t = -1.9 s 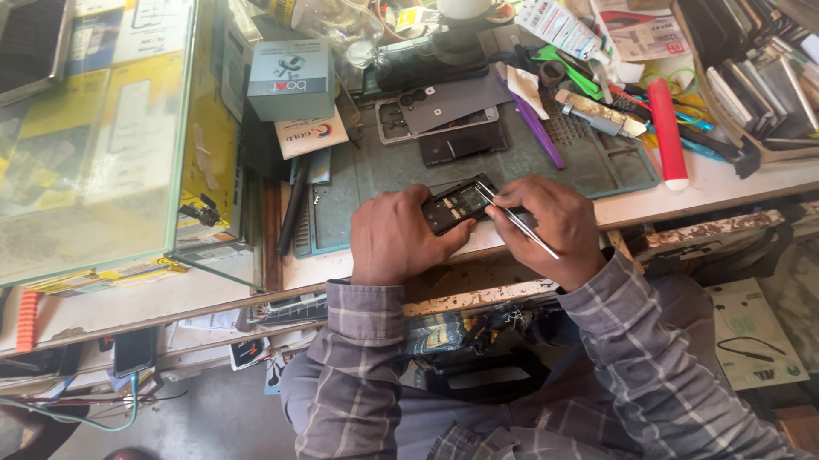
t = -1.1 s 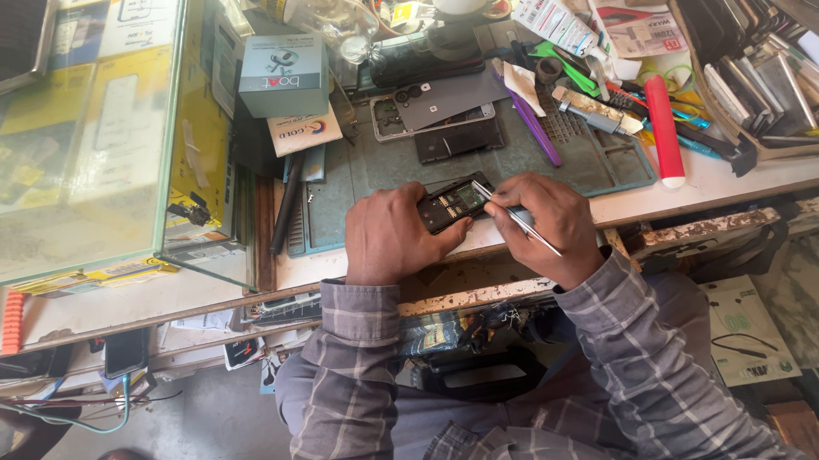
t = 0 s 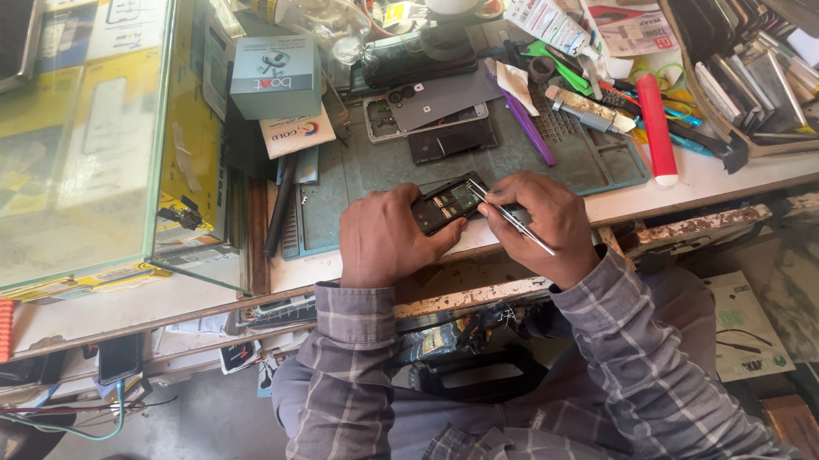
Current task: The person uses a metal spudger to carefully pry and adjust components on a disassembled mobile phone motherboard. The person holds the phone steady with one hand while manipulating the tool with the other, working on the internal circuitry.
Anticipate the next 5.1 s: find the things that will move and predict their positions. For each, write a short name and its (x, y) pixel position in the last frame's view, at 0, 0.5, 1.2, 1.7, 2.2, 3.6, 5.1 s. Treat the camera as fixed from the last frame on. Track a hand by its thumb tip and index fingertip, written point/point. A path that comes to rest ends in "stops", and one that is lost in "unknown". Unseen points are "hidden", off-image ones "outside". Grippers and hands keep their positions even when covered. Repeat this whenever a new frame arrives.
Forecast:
metal tweezers: (511, 217) (510, 218) (509, 218) (507, 217) (507, 219) (516, 218) (487, 127)
left hand: (460, 223)/(417, 215) (459, 224)/(417, 216) (459, 224)/(417, 216) (459, 224)/(416, 215) (459, 223)/(417, 215) (460, 224)/(419, 210) (456, 219)/(424, 182)
right hand: (484, 207)/(500, 201) (483, 209)/(499, 202) (481, 209)/(498, 202) (482, 207)/(496, 202) (484, 207)/(497, 203) (489, 208)/(499, 195) (450, 138)/(476, 109)

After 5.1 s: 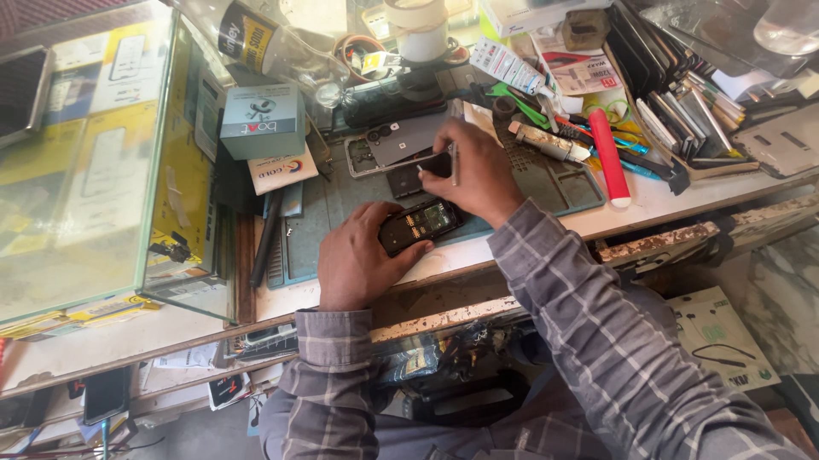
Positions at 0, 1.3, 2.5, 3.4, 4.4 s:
metal tweezers: (454, 164) (512, 183) (528, 204) (531, 206) (486, 243)
flat black phone battery: (436, 167) (474, 160) (496, 184) hidden (488, 192)
left hand: (430, 247)/(399, 214) (425, 253)/(395, 227) (412, 244)/(399, 188) (425, 255)/(408, 207) (427, 253)/(417, 209)
right hand: (422, 174)/(443, 149) (459, 170)/(466, 150) (496, 182)/(499, 158) (506, 197)/(492, 179) (458, 239)/(460, 226)

